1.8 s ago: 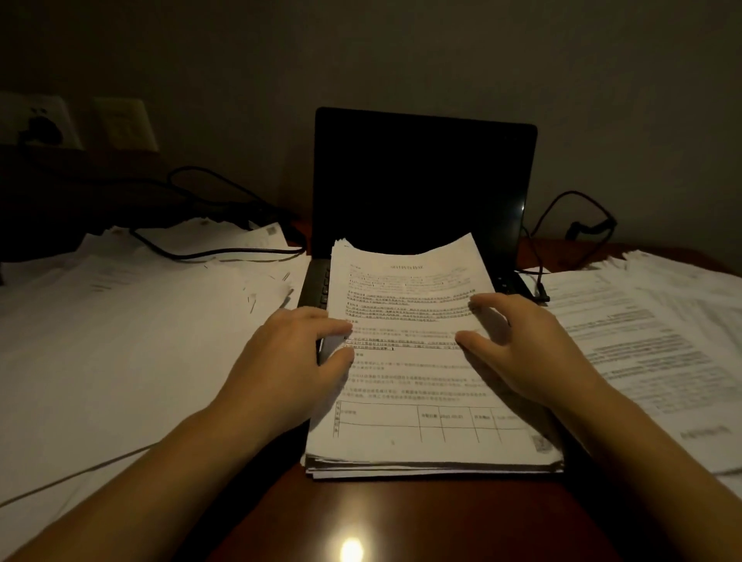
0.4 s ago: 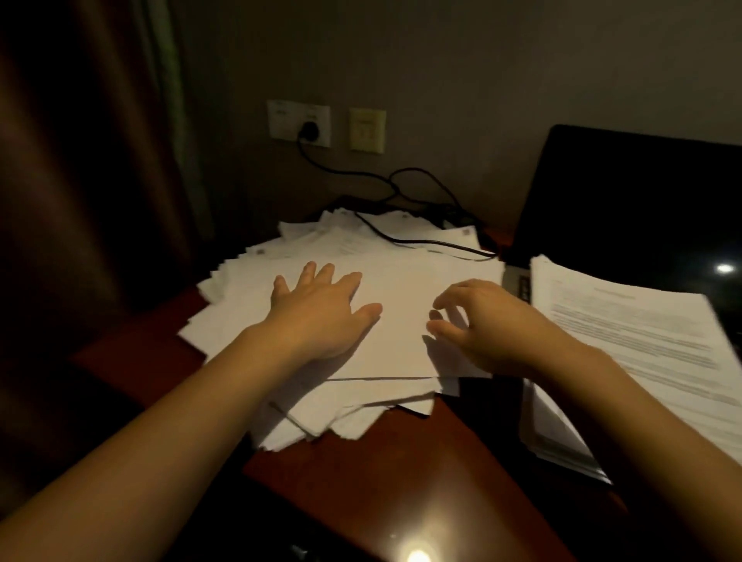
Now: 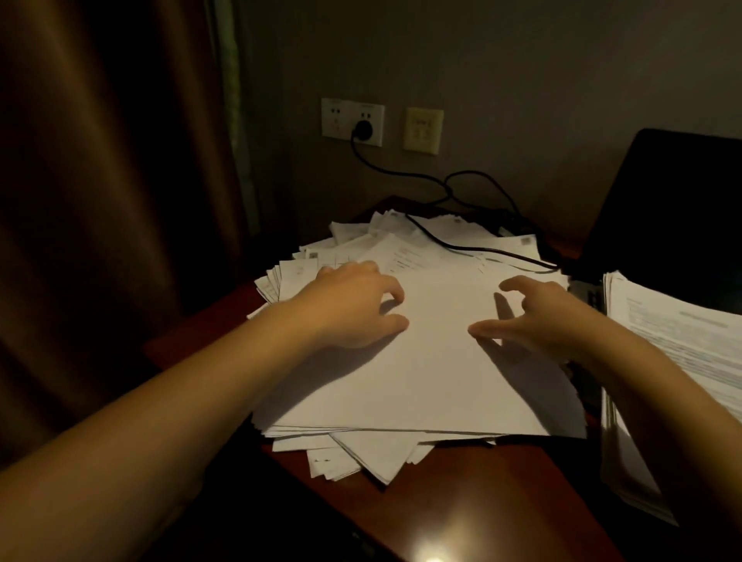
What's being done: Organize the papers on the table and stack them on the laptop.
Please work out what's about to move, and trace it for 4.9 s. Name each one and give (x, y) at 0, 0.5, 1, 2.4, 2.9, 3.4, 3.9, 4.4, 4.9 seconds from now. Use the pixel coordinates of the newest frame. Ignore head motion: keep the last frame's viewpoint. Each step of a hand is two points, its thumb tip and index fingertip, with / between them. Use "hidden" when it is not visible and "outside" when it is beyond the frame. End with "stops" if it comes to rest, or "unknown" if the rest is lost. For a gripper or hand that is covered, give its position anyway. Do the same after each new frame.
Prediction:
bundle of printed sheets with blank backs: (423, 359) (424, 370) (461, 267) (564, 216) (638, 187) (664, 148) (586, 175) outside outside
left hand: (414, 317)/(408, 288) (419, 293)/(396, 290) (403, 223)/(396, 220) (479, 119)/(523, 125) (481, 165)/(484, 171) (505, 146)/(473, 115) (437, 226)/(440, 218) (577, 269)/(592, 266) (653, 363)/(660, 334)
right hand: (467, 330)/(496, 286) (502, 297)/(513, 243) (516, 252)/(530, 252) (663, 264)/(648, 238) outside/(677, 155) (602, 205)/(594, 179) (557, 235)/(550, 213) outside outside

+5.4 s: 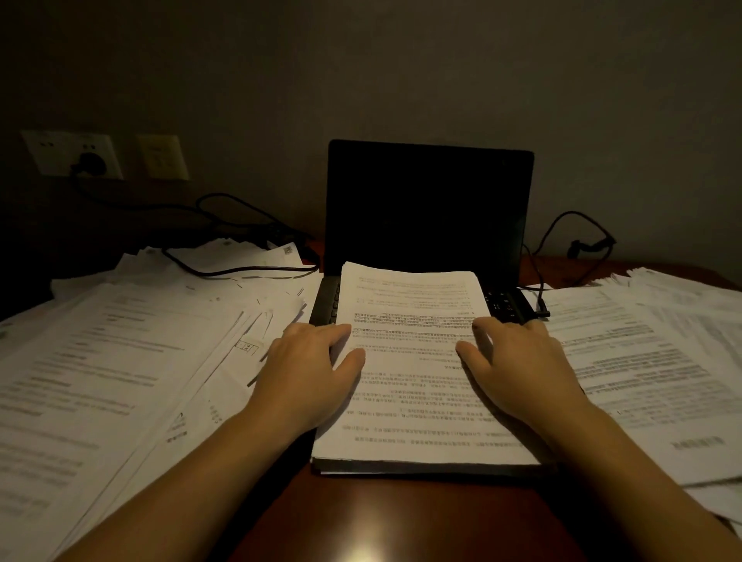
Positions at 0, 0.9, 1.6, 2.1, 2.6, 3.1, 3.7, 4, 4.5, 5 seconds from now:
bundle of printed sheets with blank backs: (415, 362) (293, 340) (293, 340) (293, 340) (293, 340) (293, 340) hidden hidden hidden hidden
thin bundle of sheets with short printed paragraphs: (99, 382) (99, 382) (203, 428) (238, 354) (166, 218) (212, 245) (417, 353) (411, 358) (371, 331) (371, 331)
left hand: (362, 344)/(356, 319) (196, 355)/(182, 315) (139, 376)/(122, 324) (140, 329)/(125, 301) (6, 217)/outside (109, 278)/(115, 261) (343, 328)/(354, 296) (348, 345)/(347, 328) (353, 350)/(339, 317) (148, 381)/(110, 340)
right hand: (459, 339)/(472, 330) (253, 364)/(271, 340) (228, 360)/(247, 298) (250, 275)/(282, 201) (219, 211)/(223, 183) (274, 247)/(281, 222) (475, 334)/(497, 281) (467, 345)/(477, 320) (443, 345)/(459, 316) (239, 350)/(256, 315)

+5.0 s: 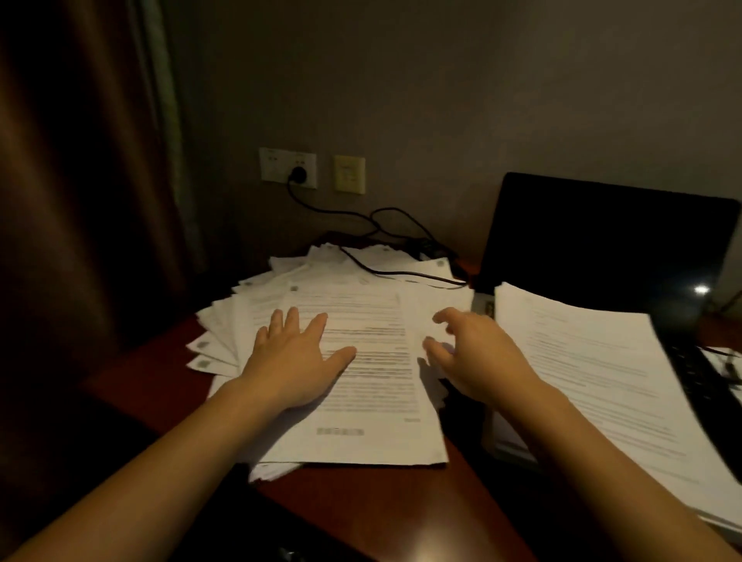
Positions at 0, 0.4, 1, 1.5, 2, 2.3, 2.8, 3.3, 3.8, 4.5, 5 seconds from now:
bundle of contract pages with table and QR code: (354, 377) (350, 383) (351, 365) (350, 284) (369, 224) (368, 184) (398, 239) (450, 187) (621, 258) (617, 379) (611, 384)
left hand: (354, 344)/(324, 307) (353, 351)/(346, 306) (288, 299)/(288, 289) (312, 255)/(316, 250) (333, 239)/(327, 235) (326, 224)/(324, 226) (356, 213)/(320, 128) (395, 150)/(395, 162) (502, 255)/(520, 269) (524, 346)/(520, 324) (518, 352)/(505, 344)
right hand: (422, 337)/(432, 312) (393, 346)/(418, 304) (406, 328)/(418, 289) (419, 249)/(454, 210) (413, 231)/(436, 208) (416, 220)/(431, 191) (454, 244)/(438, 229) (535, 217)/(607, 175) (635, 300)/(628, 287) (663, 395)/(663, 360) (657, 395)/(666, 373)

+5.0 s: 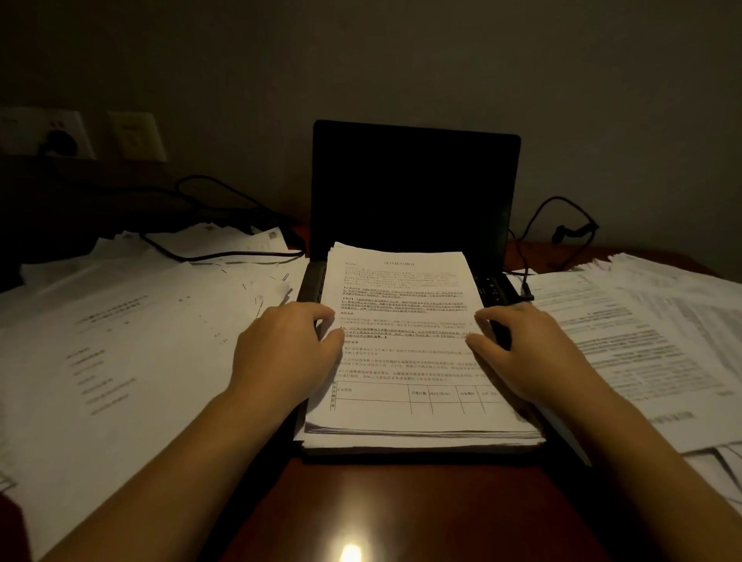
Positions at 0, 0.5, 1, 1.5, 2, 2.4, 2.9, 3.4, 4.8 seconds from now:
bundle of contract pages with table and QR code: (406, 342) (401, 349) (289, 298) stops
bundle of papers with contents page: (133, 371) (133, 371) (133, 371) (148, 402) (170, 382) (144, 374) (143, 353) (115, 316) (45, 194)
left hand: (340, 321)/(331, 315) (349, 322)/(335, 304) (240, 333)/(229, 311) (90, 379)/(82, 325) outside (50, 353)/(40, 342) (3, 326)/(7, 316) (37, 305)/outside (53, 286)/(53, 286)
right hand: (466, 331)/(475, 307) (446, 333)/(463, 307) (312, 316)/(320, 286) (184, 340)/(226, 297) (232, 314)/(262, 265) (220, 315)/(250, 285) (245, 285)/(260, 271) (227, 266)/(233, 260) (173, 231)/(168, 205)

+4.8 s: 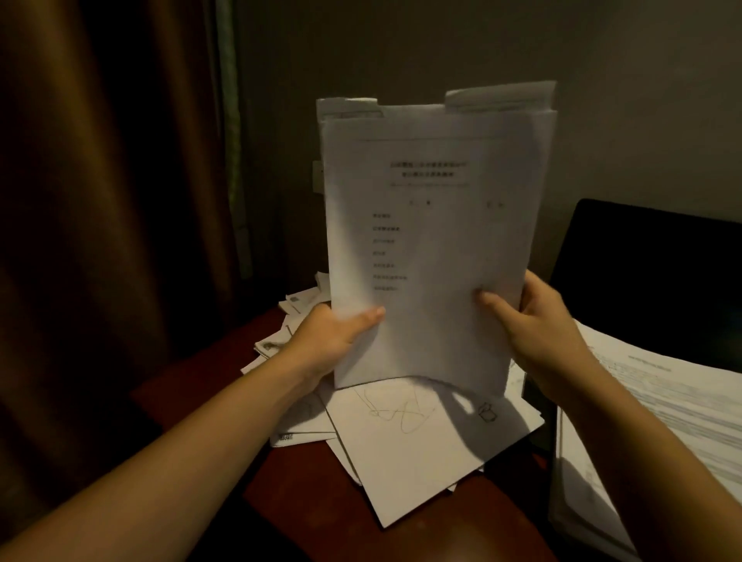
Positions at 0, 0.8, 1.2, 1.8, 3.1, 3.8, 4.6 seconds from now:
bundle of papers with contents page: (429, 249) (701, 385) (720, 421) (705, 466) (636, 386) stops
bundle of papers with scribbled sheet: (417, 429) (417, 429) (417, 429) (417, 429) (417, 429) (393, 390) (392, 362)
left hand: (382, 305)/(378, 303) (588, 358)/(591, 349) (602, 385)/(595, 356) (598, 416)/(586, 386) (431, 367)/(405, 330) (385, 347)/(387, 307) (354, 305)/(357, 284)
right hand: (477, 285)/(479, 265) outside outside outside (499, 384)/(505, 364) (435, 372)/(463, 335) (444, 344)/(453, 323)

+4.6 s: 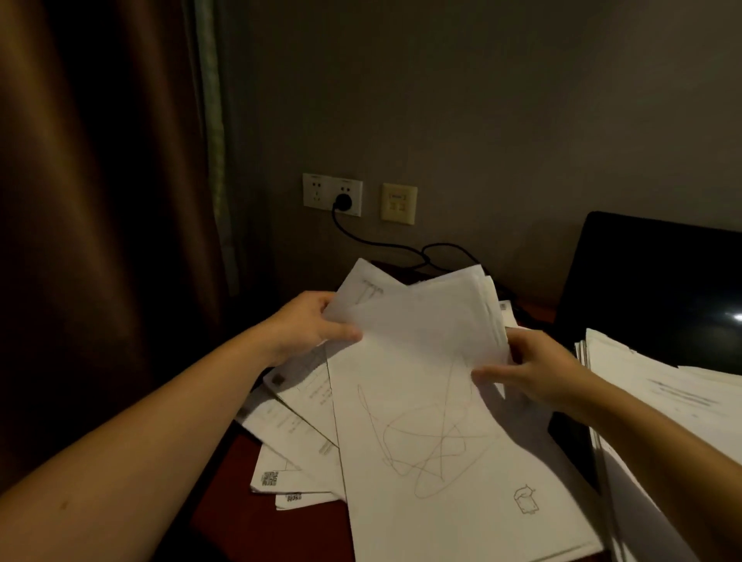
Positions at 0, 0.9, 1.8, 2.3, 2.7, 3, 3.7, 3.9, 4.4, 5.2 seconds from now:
bundle of papers with scribbled sheet: (435, 417) (434, 457) (480, 231) (547, 234) (549, 247) (543, 268) (575, 250) (597, 248) (555, 264) (607, 297)
left hand: (363, 333)/(365, 309) (394, 388)/(389, 341) (392, 241)/(379, 243) (407, 225)/(417, 233) (440, 220)/(455, 236) (420, 218)/(441, 221) (456, 211)/(460, 222) (468, 201)/(466, 216) (465, 207)/(429, 197) (468, 292)/(482, 284)
right hand: (464, 372)/(470, 348) (453, 407)/(469, 389) (516, 279)/(530, 280) (580, 267)/(580, 261) (607, 244)/(592, 249) (639, 250)/(633, 253) (642, 226)/(635, 218) (659, 206)/(647, 204) (570, 248)/(598, 216) (620, 304)/(622, 287)

